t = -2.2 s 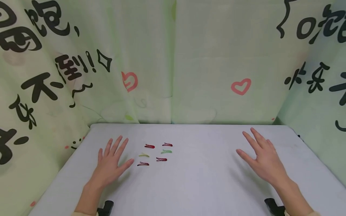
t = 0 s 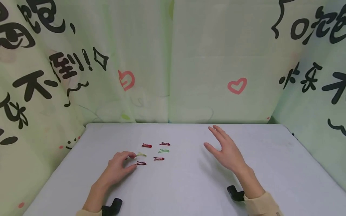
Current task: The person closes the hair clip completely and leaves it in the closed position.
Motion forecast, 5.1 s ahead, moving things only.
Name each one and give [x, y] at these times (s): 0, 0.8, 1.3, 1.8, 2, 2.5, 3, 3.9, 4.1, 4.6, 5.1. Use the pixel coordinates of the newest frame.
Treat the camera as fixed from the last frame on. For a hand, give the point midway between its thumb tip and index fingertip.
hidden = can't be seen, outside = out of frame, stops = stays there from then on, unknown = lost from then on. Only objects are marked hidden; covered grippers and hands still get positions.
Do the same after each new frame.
red snap hair clip: [141, 163] [142, 162] [159, 153] [166, 151] [168, 152] [174, 153] [178, 157] [179, 158] [180, 158] [183, 157] [183, 155]
left hand: [141, 160] [144, 163] [159, 154] [166, 151] [169, 152] [173, 154] [178, 157] [182, 158] stops

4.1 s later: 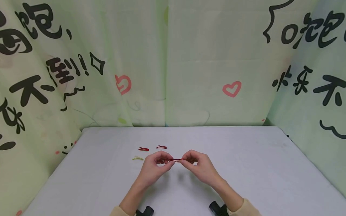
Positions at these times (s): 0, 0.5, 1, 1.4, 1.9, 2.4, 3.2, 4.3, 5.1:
red snap hair clip: [176, 160] [179, 160] [179, 157] [180, 159] [181, 157] [186, 152] [198, 142] [204, 144] [205, 149]
left hand: [178, 160] [179, 159] [180, 158] [180, 158] [177, 157] [165, 154] [151, 154] [138, 158] [140, 156]
right hand: [186, 160] [187, 160] [187, 158] [186, 159] [189, 158] [194, 153] [205, 144] [210, 145] [212, 148]

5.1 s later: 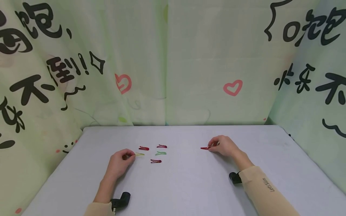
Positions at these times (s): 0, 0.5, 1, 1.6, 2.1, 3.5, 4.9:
yellow snap hair clip: [139, 154] [142, 154] [145, 154] [152, 149] [164, 148] [179, 151] [182, 154]
left hand: [140, 155] [143, 154] [146, 153] [153, 149] [164, 148] [181, 152] [181, 152]
right hand: [213, 148] [215, 144] [214, 141] [208, 141] [199, 145] [189, 152] [187, 153]

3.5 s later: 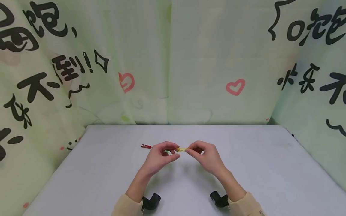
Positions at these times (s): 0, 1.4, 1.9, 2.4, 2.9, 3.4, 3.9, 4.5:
yellow snap hair clip: [182, 149] [184, 152] [187, 149] [197, 145] [203, 145] [208, 149] [208, 153] [208, 153]
left hand: [183, 151] [183, 151] [176, 145] [154, 138] [146, 141] [145, 144] [146, 145] [147, 147]
right hand: [191, 151] [190, 152] [195, 150] [204, 146] [210, 146] [213, 150] [215, 152] [212, 151]

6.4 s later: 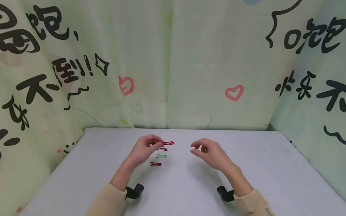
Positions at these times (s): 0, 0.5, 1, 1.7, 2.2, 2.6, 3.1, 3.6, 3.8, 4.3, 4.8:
red snap hair clip: [168, 143] [177, 149] [179, 152] [179, 151] [179, 151] [180, 150] [181, 150] [181, 150] [181, 150] [187, 148] [195, 148]
left hand: [168, 144] [177, 148] [179, 150] [180, 151] [180, 151] [180, 150] [180, 150] [180, 149] [178, 148] [170, 148] [162, 150]
right hand: [196, 150] [188, 151] [187, 153] [188, 153] [188, 152] [187, 151] [186, 151] [187, 151] [188, 150] [194, 149] [202, 149]

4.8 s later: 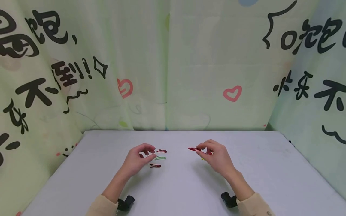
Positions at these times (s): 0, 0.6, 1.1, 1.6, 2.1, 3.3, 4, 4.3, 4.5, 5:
red snap hair clip: [194, 149] [205, 153] [208, 159] [207, 164] [208, 165] [208, 165] hidden hidden hidden hidden
red snap hair clip: [156, 166] [156, 166] [156, 166] [156, 166] [155, 167] [157, 163] [167, 157] [173, 157] [175, 158] [179, 159]
left hand: [161, 152] [156, 156] [156, 162] [156, 163] [156, 164] [158, 161] [167, 156] [172, 156] [175, 157] [179, 156]
right hand: [201, 150] [211, 153] [214, 160] [214, 164] [214, 161] [207, 156] [196, 155] [190, 156] [186, 157] [186, 159]

